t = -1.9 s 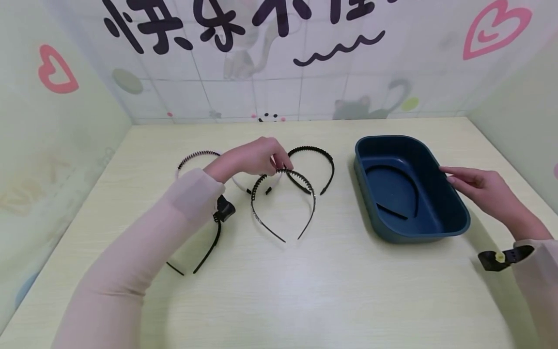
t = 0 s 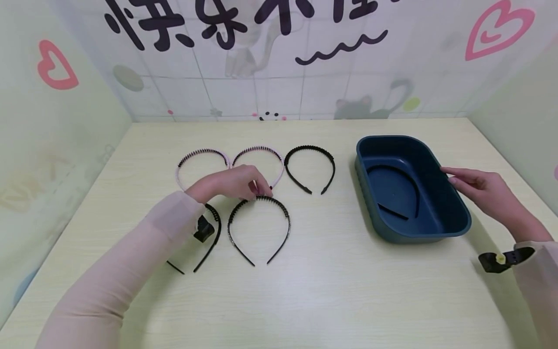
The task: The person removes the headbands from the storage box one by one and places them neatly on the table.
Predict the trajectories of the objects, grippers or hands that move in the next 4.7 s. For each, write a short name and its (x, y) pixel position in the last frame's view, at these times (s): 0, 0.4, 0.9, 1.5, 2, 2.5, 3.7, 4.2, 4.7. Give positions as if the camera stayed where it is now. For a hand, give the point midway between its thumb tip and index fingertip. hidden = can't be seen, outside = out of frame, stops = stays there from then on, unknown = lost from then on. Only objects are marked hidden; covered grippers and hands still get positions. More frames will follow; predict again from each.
left hand: (253, 196) (253, 195) (259, 192) (275, 173) (306, 158) (336, 152) (398, 151) (404, 154) (409, 158)

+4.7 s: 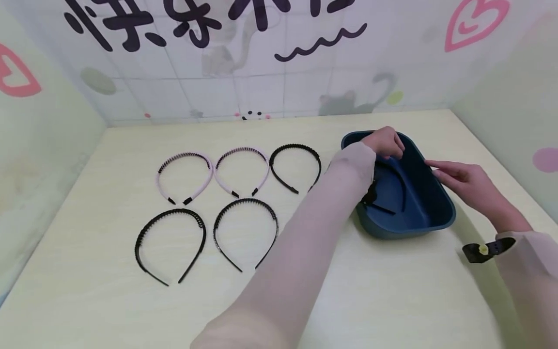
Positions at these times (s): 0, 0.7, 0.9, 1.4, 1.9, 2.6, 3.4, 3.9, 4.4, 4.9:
black toothed headband: (378, 187) (378, 187) (378, 187) (381, 188) (384, 191) (390, 176) (386, 161) (368, 159) (347, 166) (324, 182)
left hand: (392, 153) (378, 159) (377, 161) (374, 163) (376, 164) (383, 148) (376, 125) (359, 121) (341, 130) (321, 146)

